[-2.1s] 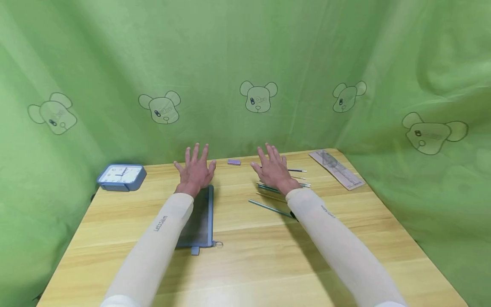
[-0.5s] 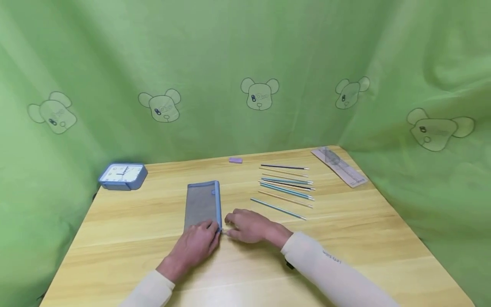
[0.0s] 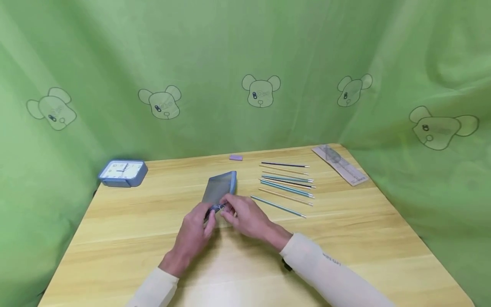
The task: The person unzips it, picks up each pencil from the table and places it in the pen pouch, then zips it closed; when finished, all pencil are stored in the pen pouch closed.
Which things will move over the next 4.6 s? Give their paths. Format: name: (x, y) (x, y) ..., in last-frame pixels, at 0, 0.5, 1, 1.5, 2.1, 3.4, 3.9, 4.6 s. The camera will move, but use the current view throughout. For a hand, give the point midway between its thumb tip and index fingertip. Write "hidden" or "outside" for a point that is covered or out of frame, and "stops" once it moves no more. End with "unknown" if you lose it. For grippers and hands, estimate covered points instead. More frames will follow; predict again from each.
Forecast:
blue mesh pen pouch: (218, 193) (227, 188) (232, 191) (230, 194) (228, 193) (217, 212) (221, 213) (224, 215)
left hand: (227, 209) (227, 205) (224, 210) (218, 211) (215, 211) (194, 221) (210, 218) (222, 216)
right hand: (233, 209) (229, 204) (228, 205) (224, 208) (225, 205) (269, 194) (265, 198) (259, 204)

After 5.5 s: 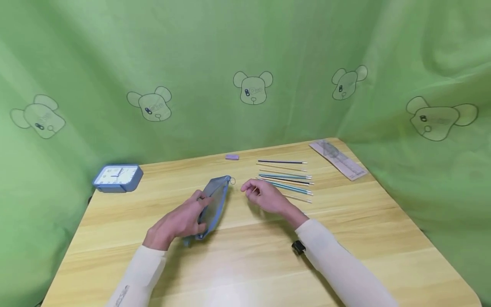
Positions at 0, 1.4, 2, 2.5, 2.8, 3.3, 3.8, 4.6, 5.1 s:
teal pencil: hidden (270, 210) (265, 216) (248, 218) (235, 215) (226, 209) (219, 209) hidden hidden
left hand: (223, 211) (221, 208) (222, 207) (224, 206) (225, 206) (230, 209) (232, 205) (224, 202) (224, 202)
right hand: (257, 193) (284, 211) (277, 215) (258, 211) (245, 209) (237, 199) (231, 197) (249, 199) (288, 189)

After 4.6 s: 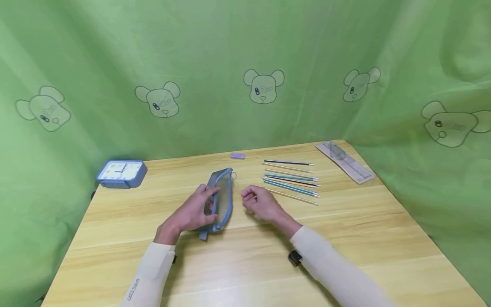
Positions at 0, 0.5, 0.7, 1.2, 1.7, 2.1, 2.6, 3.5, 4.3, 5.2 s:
yellow pencil: (291, 197) (291, 197) (291, 197) (288, 195) (288, 193) (288, 197) (280, 206) (276, 210) (242, 204) (226, 206)
right hand: (256, 199) (295, 191) (299, 191) (301, 193) (304, 192) (303, 198) (294, 207) (289, 209) (254, 202) (237, 197)

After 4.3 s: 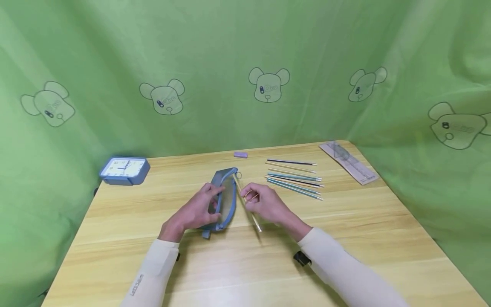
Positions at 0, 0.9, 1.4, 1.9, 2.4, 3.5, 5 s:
yellow pencil: (247, 203) (231, 205) hidden hidden hidden hidden hidden
teal pencil: (295, 189) (295, 189) (295, 189) (295, 189) (295, 189) (284, 197) (250, 209)
right hand: (257, 201) (240, 196) (238, 196) (254, 200) (294, 198) (300, 199) (267, 201)

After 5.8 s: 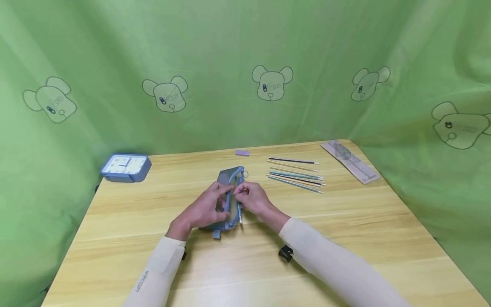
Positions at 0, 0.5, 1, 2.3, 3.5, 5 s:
teal pencil: (239, 203) (231, 205) (232, 212) hidden hidden hidden
teal pencil: (295, 184) (295, 184) (295, 184) (295, 184) (291, 184) (279, 202)
right hand: (247, 195) (246, 198) (244, 206) (284, 198) (307, 187) (292, 202)

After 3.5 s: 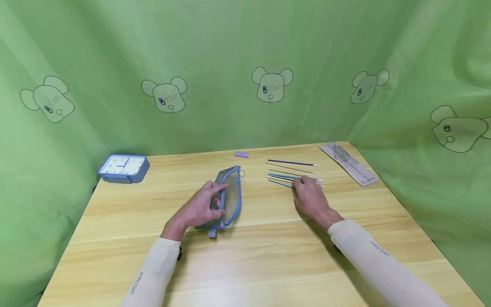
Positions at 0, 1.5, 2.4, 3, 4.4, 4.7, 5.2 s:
teal pencil: (291, 186) (279, 204) (244, 207) (236, 203) hidden hidden hidden
right hand: (306, 189) (291, 204) (253, 200) (245, 194) (302, 192) (307, 183) (308, 185)

